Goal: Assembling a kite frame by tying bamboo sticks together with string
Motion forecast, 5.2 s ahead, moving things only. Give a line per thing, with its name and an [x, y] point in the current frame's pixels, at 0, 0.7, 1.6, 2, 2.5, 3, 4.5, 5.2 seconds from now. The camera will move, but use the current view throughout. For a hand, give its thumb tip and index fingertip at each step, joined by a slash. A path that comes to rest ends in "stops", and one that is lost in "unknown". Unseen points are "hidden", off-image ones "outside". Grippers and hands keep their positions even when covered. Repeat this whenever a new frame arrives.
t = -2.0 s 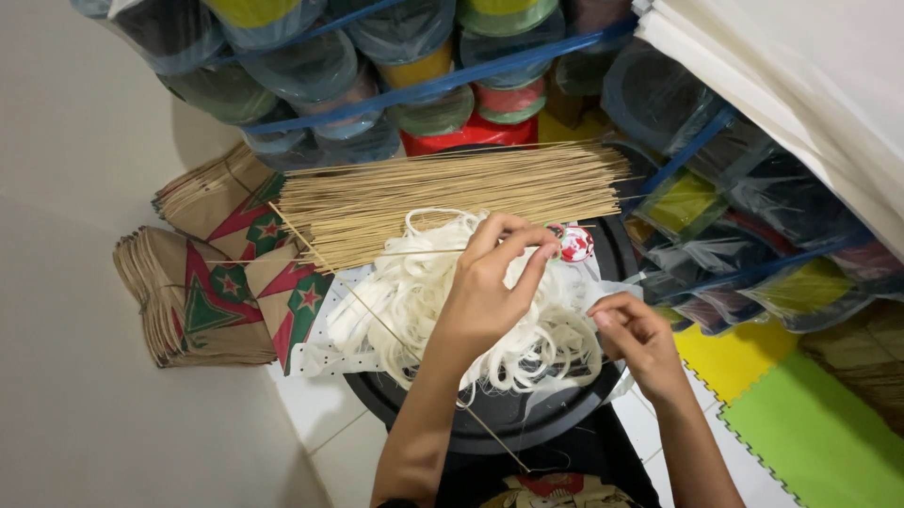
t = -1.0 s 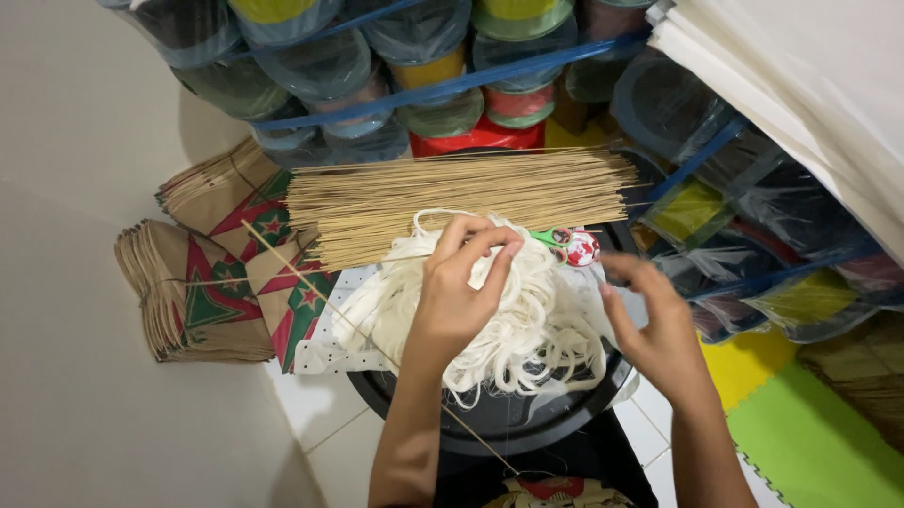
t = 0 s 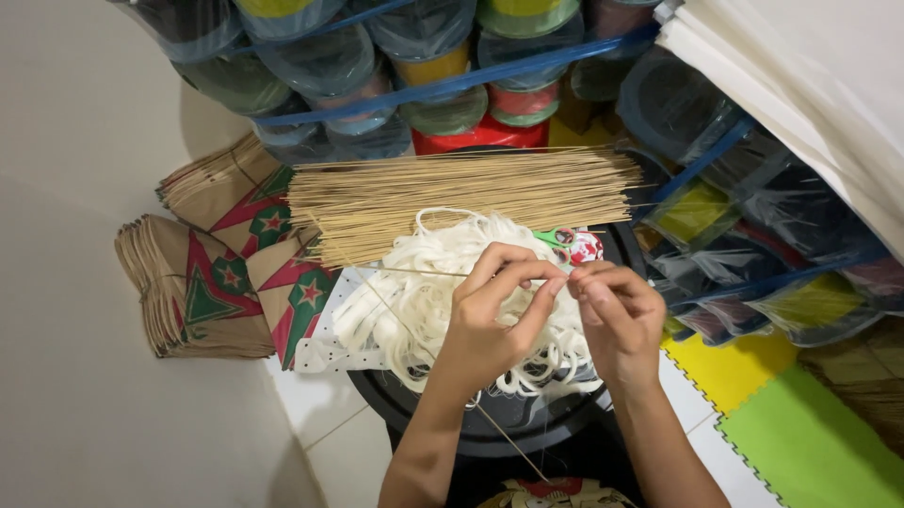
crossed bamboo kite frame with string: [349, 267] [369, 268] [377, 263] [373, 265] [366, 256] [373, 261] stops
left hand: [563, 281]/[565, 277] [572, 285]/[577, 276] [573, 284]/[577, 279] [571, 282]/[582, 272] [573, 280]/[577, 272] [572, 275]/[582, 270] [576, 269]/[580, 261] [570, 271]/[575, 262]
right hand: [591, 287]/[586, 289] [586, 294]/[588, 294] [585, 297]/[586, 277] [590, 304]/[589, 277] [603, 305]/[592, 283] [601, 292]/[595, 274] [558, 316]/[574, 288] [596, 293]/[575, 280]

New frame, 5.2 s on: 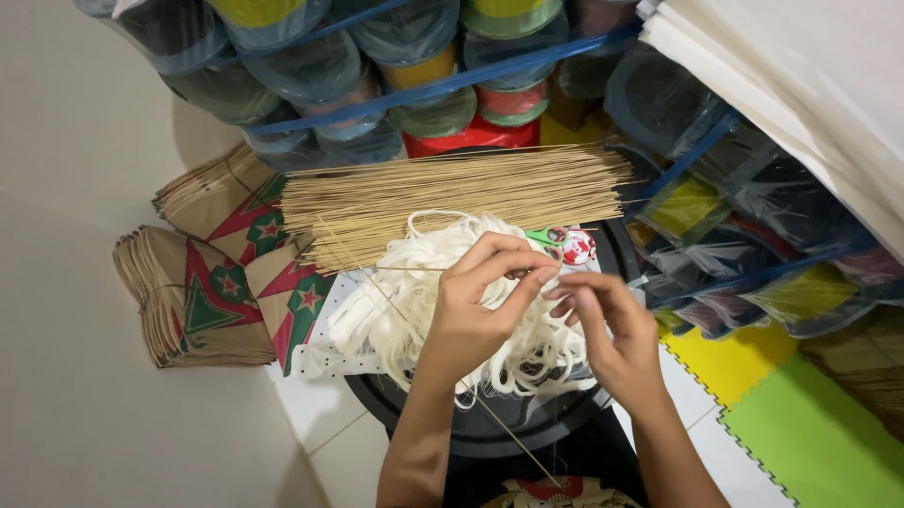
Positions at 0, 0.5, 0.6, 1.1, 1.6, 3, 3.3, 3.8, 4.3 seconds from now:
left hand: [553, 271]/[556, 262] [552, 272]/[556, 265] [551, 271]/[555, 265] [557, 278]/[561, 275] [561, 287]/[563, 281] [549, 278]/[553, 274] [552, 270]/[555, 263] [556, 276]/[560, 270] [555, 281]/[556, 275]
right hand: [582, 291]/[562, 279] [557, 290]/[550, 283] [566, 285]/[558, 277] [585, 263]/[579, 259] [596, 255]/[596, 248] [586, 273]/[582, 267] [564, 290]/[563, 282] [636, 321]/[623, 322] [575, 286]/[582, 274]

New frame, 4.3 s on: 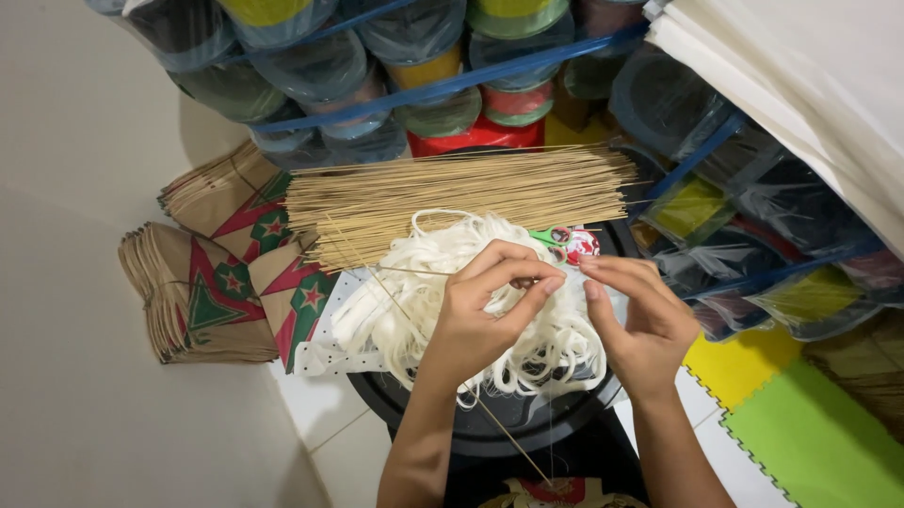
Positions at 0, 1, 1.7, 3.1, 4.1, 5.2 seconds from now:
right hand: [578, 286]/[586, 274] [573, 283]/[569, 275] [569, 299]/[566, 299] [575, 280]/[572, 270] [580, 283]/[577, 278] [624, 258]/[626, 238]

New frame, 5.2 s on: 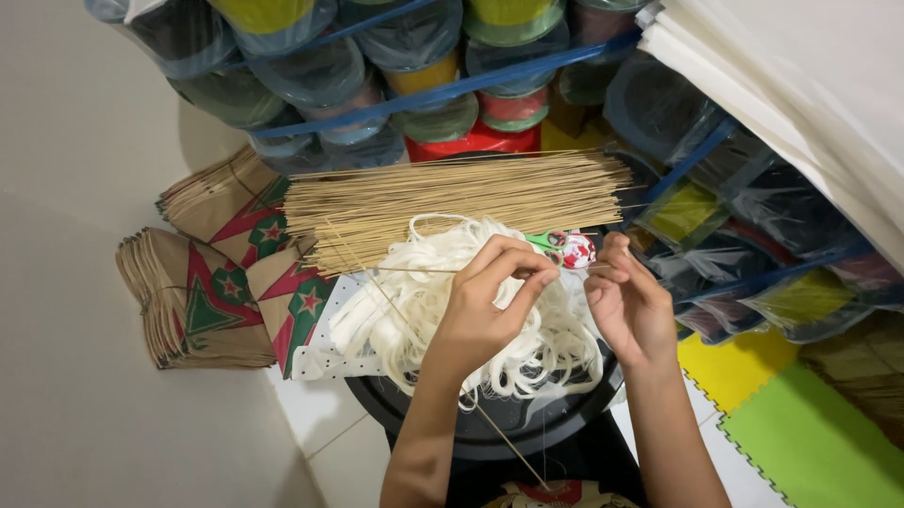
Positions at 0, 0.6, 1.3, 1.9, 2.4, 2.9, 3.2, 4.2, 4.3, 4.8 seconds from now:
crossed bamboo kite frame with string: [364, 268] [359, 272] [271, 263] [299, 224] [319, 200] [372, 230] [363, 237] [314, 158] [307, 158] [272, 162]
left hand: [551, 272]/[555, 269] [553, 278]/[557, 276] [478, 253]/[483, 248] [530, 243]/[537, 233] [564, 248]/[574, 224] [343, 231]/[320, 222] [384, 231]/[354, 249] [307, 149]/[332, 152] [296, 151]/[322, 152] [261, 155]/[290, 158]
right hand: [622, 260]/[623, 241] [627, 248]/[625, 238] [619, 287]/[607, 291] [585, 287]/[600, 226] [584, 244]/[570, 231] [624, 218]/[616, 211] [633, 214]/[619, 207] [605, 229]/[597, 218] [592, 246]/[585, 235] [584, 261]/[566, 260]

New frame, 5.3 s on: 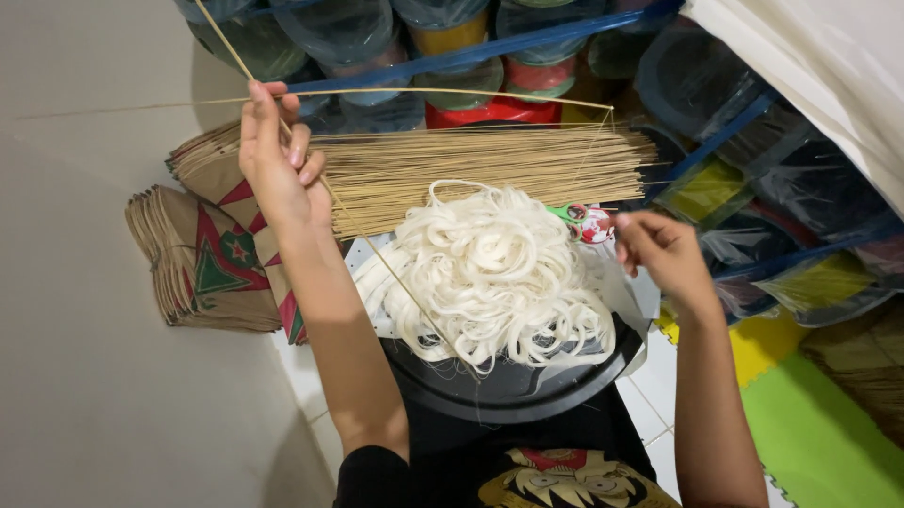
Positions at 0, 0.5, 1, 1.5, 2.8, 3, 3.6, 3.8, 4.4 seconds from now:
crossed bamboo kite frame with string: [264, 97] [257, 98] [260, 96] [330, 114] [446, 97] [456, 79] [498, 49] [505, 47] [505, 56]
left hand: [252, 90]/[280, 92] [241, 95]/[267, 97] [249, 91]/[274, 88] [326, 107]/[351, 107] [435, 182]/[456, 159] [490, 283]/[491, 252] [534, 404]/[526, 404] [533, 399]/[518, 399] [453, 313]/[457, 331]
right hand: [622, 221]/[605, 229] [635, 132]/[616, 130] [577, 214]/[562, 179] [644, 196]/[668, 156] [450, 116]/[442, 91] [464, 97]/[453, 79] [502, 54]/[494, 37] [509, 49]/[500, 33] [511, 73]/[503, 56]

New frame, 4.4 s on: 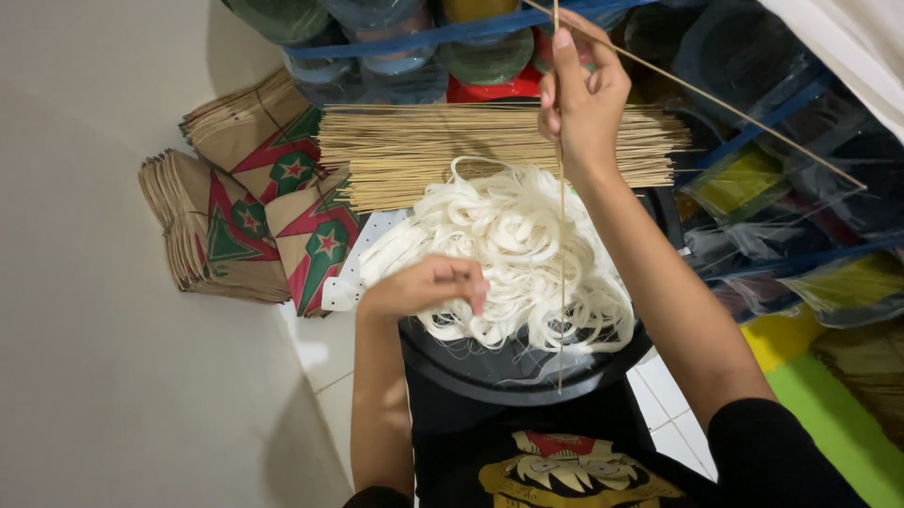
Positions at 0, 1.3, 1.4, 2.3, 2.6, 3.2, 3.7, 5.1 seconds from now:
crossed bamboo kite frame with string: [557, 17] [522, 137] [520, 140] [518, 149] [528, 143] [537, 141] [541, 142] [530, 162]
left hand: [480, 290]/[482, 308] [470, 174]/[471, 195] [476, 165]/[479, 189] [471, 158]/[481, 148] [461, 198]/[461, 187] [515, 304]/[520, 304] [525, 244]/[527, 234] [536, 210]/[539, 200]
right hand: [562, 36]/[553, 18] [532, 155]/[524, 132] [533, 156]/[523, 137] [518, 179]/[520, 141] [526, 173]/[530, 138] [534, 170]/[539, 135] [556, 160]/[545, 136] [535, 176]/[523, 164]

